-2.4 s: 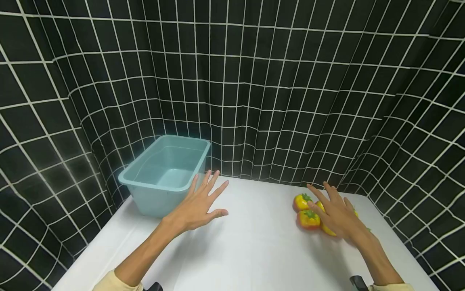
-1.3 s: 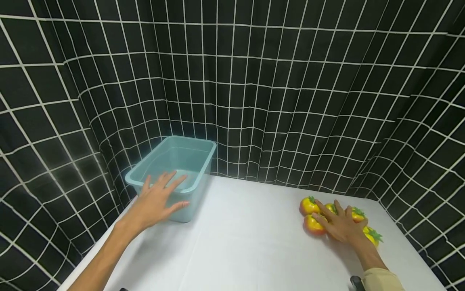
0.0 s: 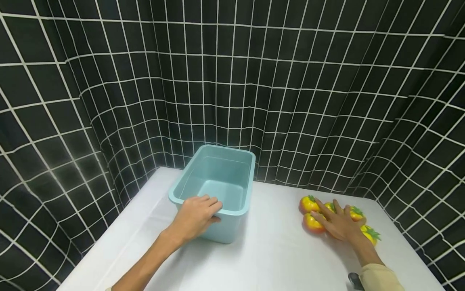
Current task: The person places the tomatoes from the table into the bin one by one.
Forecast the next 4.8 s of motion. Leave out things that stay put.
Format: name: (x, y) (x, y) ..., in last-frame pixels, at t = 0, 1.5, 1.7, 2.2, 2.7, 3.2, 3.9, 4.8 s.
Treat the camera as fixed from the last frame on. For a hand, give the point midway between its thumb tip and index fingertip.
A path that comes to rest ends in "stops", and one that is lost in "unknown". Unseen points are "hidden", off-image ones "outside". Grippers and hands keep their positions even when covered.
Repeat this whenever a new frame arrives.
light blue plastic bin: (215, 191) (235, 193) stops
yellow-red tomato: (369, 236) (369, 236) (369, 236) (369, 236) (369, 236) (369, 236) (369, 236) (369, 227)
left hand: (223, 218) (240, 208) (230, 191) (213, 191) stops
right hand: (320, 206) (321, 206) (325, 202) (354, 183) (369, 183) (376, 194) (367, 220) (374, 232)

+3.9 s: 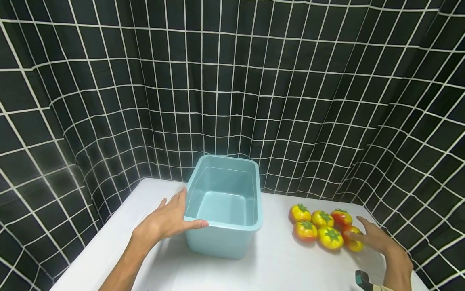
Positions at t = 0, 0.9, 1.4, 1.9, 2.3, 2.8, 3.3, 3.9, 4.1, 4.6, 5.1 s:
yellow-red tomato: (354, 239) (359, 234) (366, 226) (356, 203) (333, 190) (306, 186) (266, 196) (230, 223) hidden hidden hidden
right hand: (356, 227) (364, 238) (370, 229) (359, 203) (335, 190) (309, 184) (268, 194) (253, 200) (261, 197) (287, 194) (312, 194)

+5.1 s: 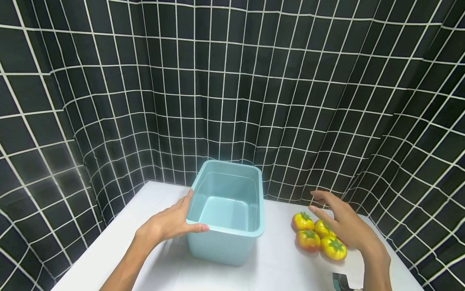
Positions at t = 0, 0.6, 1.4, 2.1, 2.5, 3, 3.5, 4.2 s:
yellow-red tomato: (333, 248) (333, 248) (333, 248) (333, 250) (336, 248) (336, 240) (328, 223) (311, 189)
right hand: (314, 201) (331, 214) (345, 253) (346, 253) (347, 250) (341, 243) (333, 223) (316, 192)

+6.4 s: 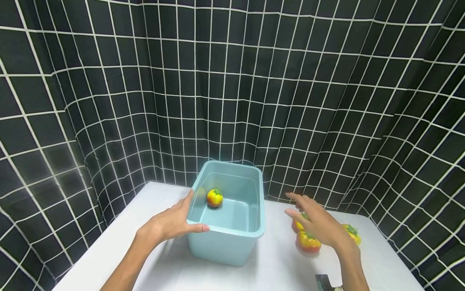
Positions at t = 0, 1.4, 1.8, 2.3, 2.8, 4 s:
yellow-red tomato: (308, 242) (308, 242) (308, 242) (308, 241) (309, 242) (299, 209)
right hand: (291, 203) (318, 230) (318, 238) (316, 243) (315, 241) (303, 212)

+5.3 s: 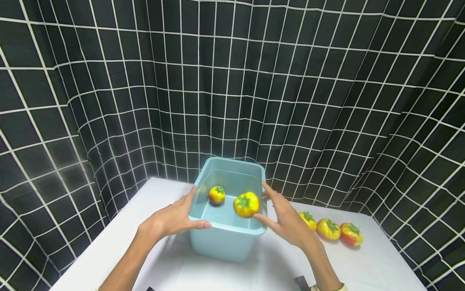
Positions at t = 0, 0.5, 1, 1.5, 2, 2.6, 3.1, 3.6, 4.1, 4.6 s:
yellow-red tomato: (246, 205) (211, 214) stops
yellow-red tomato: (351, 234) (351, 234) (351, 234) (351, 234) (351, 234) (351, 234) (355, 229) (358, 224) (345, 205) (338, 200)
right hand: (263, 199) (275, 197) (290, 194) (319, 192) (346, 199) (356, 222) unknown

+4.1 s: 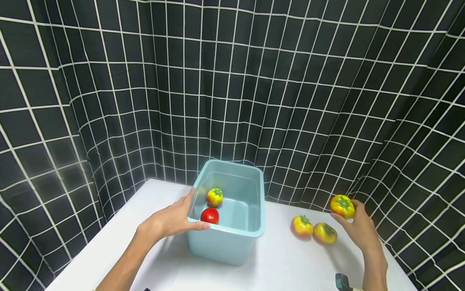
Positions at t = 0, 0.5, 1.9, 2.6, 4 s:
yellow-red tomato: (342, 207) (335, 202) (311, 195) (260, 196) (240, 229)
right hand: (349, 208) (341, 203) (316, 195) (269, 194) (327, 189)

